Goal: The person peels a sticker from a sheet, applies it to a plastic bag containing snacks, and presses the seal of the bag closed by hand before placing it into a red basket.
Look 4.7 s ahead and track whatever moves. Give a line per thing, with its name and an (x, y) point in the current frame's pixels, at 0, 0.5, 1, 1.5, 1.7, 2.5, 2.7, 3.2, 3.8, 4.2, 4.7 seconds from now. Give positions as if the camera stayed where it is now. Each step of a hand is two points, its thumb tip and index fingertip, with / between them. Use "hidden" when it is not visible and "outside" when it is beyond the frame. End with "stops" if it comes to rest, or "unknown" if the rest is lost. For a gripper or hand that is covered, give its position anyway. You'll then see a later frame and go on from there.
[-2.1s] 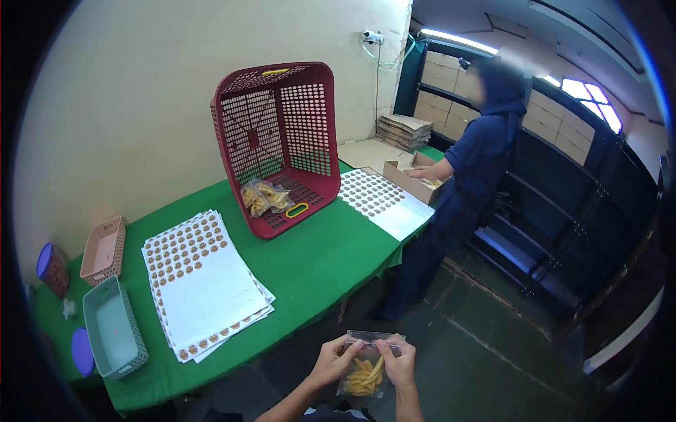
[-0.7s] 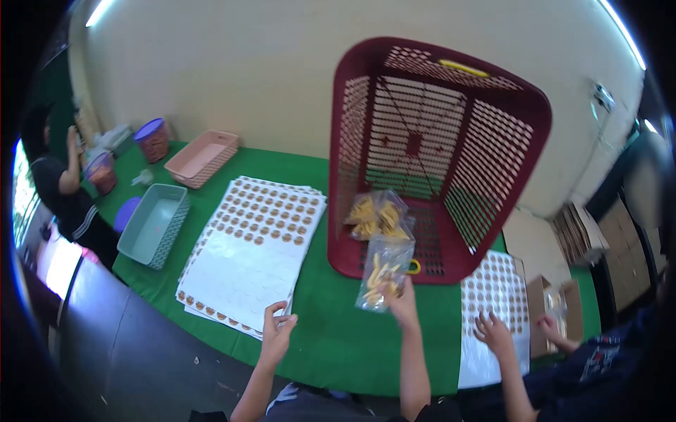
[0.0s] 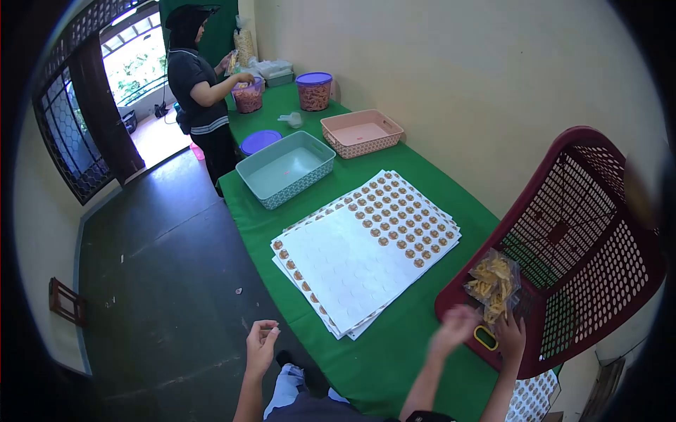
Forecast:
left hand: (275, 329)/(273, 324) (247, 297)/(249, 292) (272, 267)/(275, 262) (295, 260)/(297, 248) (295, 261)/(297, 249) stops
right hand: (453, 312)/(460, 308) (322, 307)/(339, 293) (363, 272)/(367, 271) (376, 248)/(380, 248) (378, 247)/(380, 247) (371, 247)/(377, 246) (372, 248)/(376, 248) (377, 251)/(382, 247) (378, 246)/(382, 245) (378, 245)/(380, 245) (374, 245)/(377, 248)

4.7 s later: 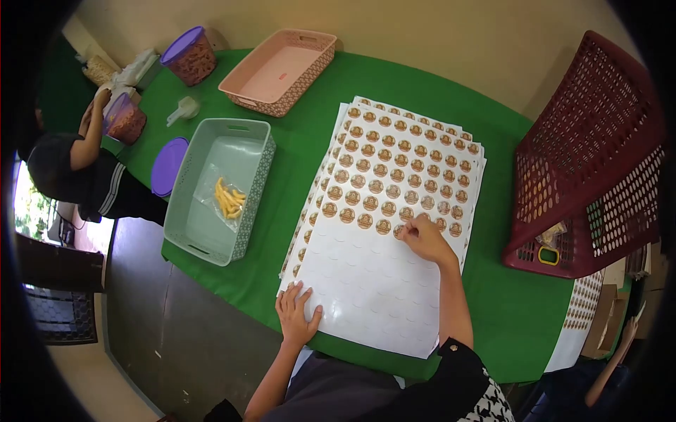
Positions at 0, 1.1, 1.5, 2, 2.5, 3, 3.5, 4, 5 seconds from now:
clear bag of yellow snacks: (224, 197) (224, 197) (223, 198) (238, 189) (226, 186) (264, 312) (335, 382) (383, 347) (397, 317)
round brown sticker: (400, 231) (399, 233) (398, 235) (388, 253) (301, 266) (251, 359) (339, 410) (386, 372) (398, 324)
left hand: (318, 308)/(309, 293) (214, 259)/(217, 246) (200, 199)/(210, 207) (229, 192)/(236, 194) (212, 191)/(216, 192) (243, 337)/(234, 296) (305, 410)/(298, 366) (395, 372)/(353, 335) (391, 335)/(383, 316)
right hand: (404, 234)/(409, 234) (398, 231)/(405, 224) (398, 236)/(403, 235) (387, 248)/(392, 249) (295, 268)/(303, 268) (246, 371)/(248, 349) outside/(349, 412) (393, 379)/(406, 378) (403, 330)/(398, 322)

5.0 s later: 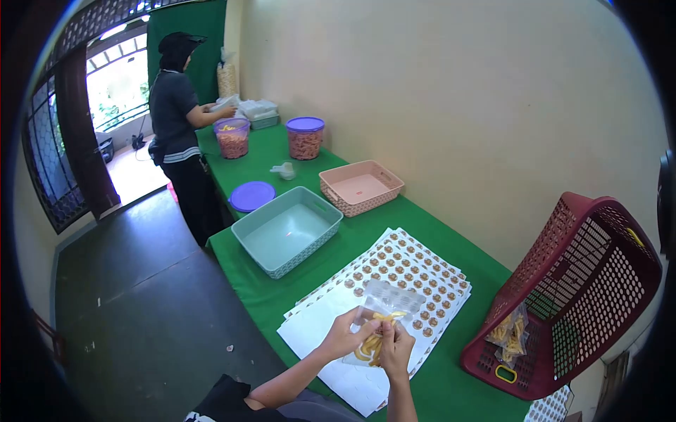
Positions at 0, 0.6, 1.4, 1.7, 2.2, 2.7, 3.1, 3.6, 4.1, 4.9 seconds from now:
clear bag of yellow snacks: (380, 327) (372, 345) (392, 339) (382, 342) (362, 341) (359, 329) (360, 336) (373, 342) (345, 309) (327, 325)
round brown sticker: (380, 328) (370, 350) (376, 348) (378, 348) (360, 344) (358, 333) hidden hidden hidden (328, 332)
left hand: (377, 324)/(375, 316) (379, 324)/(380, 323) (395, 350)/(400, 330) (389, 332)/(389, 330) (370, 318)/(367, 319) (346, 318)/(343, 303) (366, 323)/(371, 327) (378, 323)/(373, 326) (357, 314)/(352, 291) (326, 308)/(324, 304)
right hand: (385, 322)/(381, 327) (391, 335)/(386, 325) (402, 332)/(400, 327) (392, 339)/(393, 338) (387, 338)/(383, 335) (385, 324)/(380, 324) (381, 341)/(397, 334) (392, 335)/(390, 337) (352, 320)/(346, 313) (341, 308)/(339, 308)

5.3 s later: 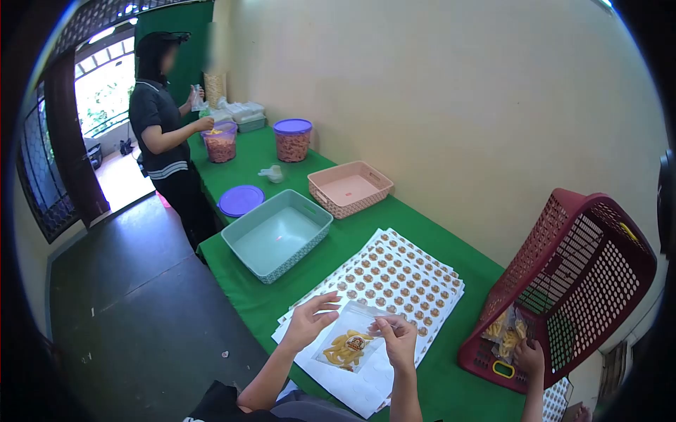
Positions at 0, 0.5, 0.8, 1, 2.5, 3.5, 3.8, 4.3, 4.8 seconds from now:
clear bag of yellow snacks: (350, 341) (385, 326) (392, 335) (410, 348) (501, 340) stops
round brown sticker: (356, 343) (389, 326) (394, 333) hidden hidden hidden hidden hidden hidden
left hand: (336, 312)/(333, 294) (385, 320)/(383, 313) (393, 330)/(393, 327) (404, 344)/(406, 334) (310, 342)/(303, 325) (288, 323)/(294, 313) stops
right hand: (379, 320)/(374, 320) (422, 310)/(411, 307) (397, 333)/(396, 324) (418, 350)/(419, 340) (343, 368)/(358, 355) (373, 307)/(378, 306) (375, 308)/(379, 307) (371, 311)/(378, 306) (365, 310)/(376, 307)

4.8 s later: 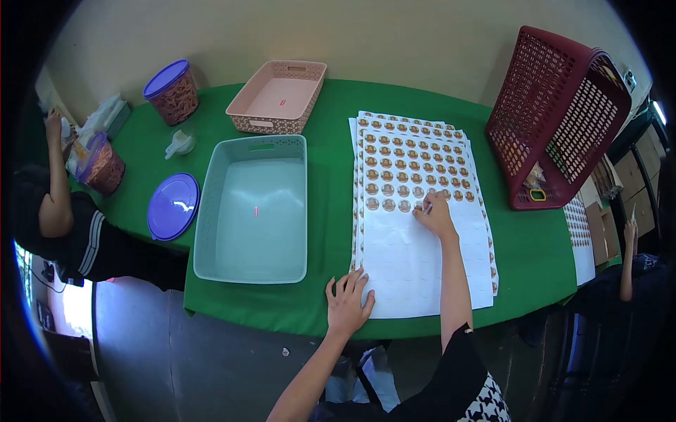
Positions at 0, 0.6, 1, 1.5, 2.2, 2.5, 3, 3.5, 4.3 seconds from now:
round brown sticker: (418, 208) (418, 208) (418, 208) (418, 208) (414, 253) (433, 297) (457, 285) (493, 231) (494, 232)
left hand: (371, 293)/(365, 278) (372, 293)/(366, 278) (373, 294)/(367, 280) (373, 295)/(367, 280) (374, 295)/(365, 281) (367, 305)/(382, 304) (458, 294)/(453, 291) (398, 285)/(369, 269) (399, 269)/(367, 260)
right hand: (417, 214)/(424, 203) (414, 235)/(422, 219) (412, 234)/(420, 216) (408, 233)/(420, 212) (420, 260)/(422, 254) (442, 307)/(453, 306) (467, 295)/(468, 278) (471, 263)/(496, 232) (469, 264)/(500, 234)

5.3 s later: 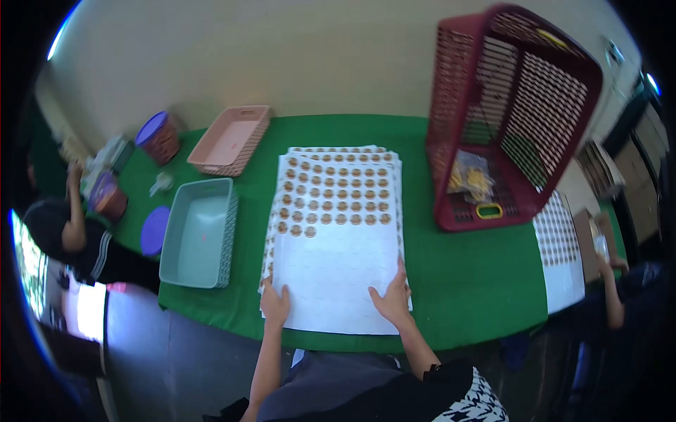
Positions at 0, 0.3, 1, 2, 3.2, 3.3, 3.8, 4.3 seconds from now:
clear bag of yellow snacks: hidden hidden hidden (189, 217) (209, 232) (203, 230) (144, 190) (144, 215)
round brown sticker: hidden hidden hidden (415, 254) (434, 244) (433, 246) (169, 204) (155, 239)
white sticker sheet: (336, 238) (327, 238) (314, 236) (306, 239) (267, 233) stops
left hand: (287, 287)/(271, 277) (279, 287)/(271, 281) (344, 287)/(339, 273) (328, 289)/(327, 280) (213, 224)/(215, 232) (206, 217)/(208, 224) (155, 206)/(155, 215) (160, 248)/(165, 245)
right hand: (374, 290)/(403, 260) (347, 300)/(360, 268) (355, 288)/(374, 262) (396, 267)/(420, 254) (406, 270)/(433, 244) (409, 264)/(435, 244) (171, 217)/(173, 207) (158, 248)/(160, 239)

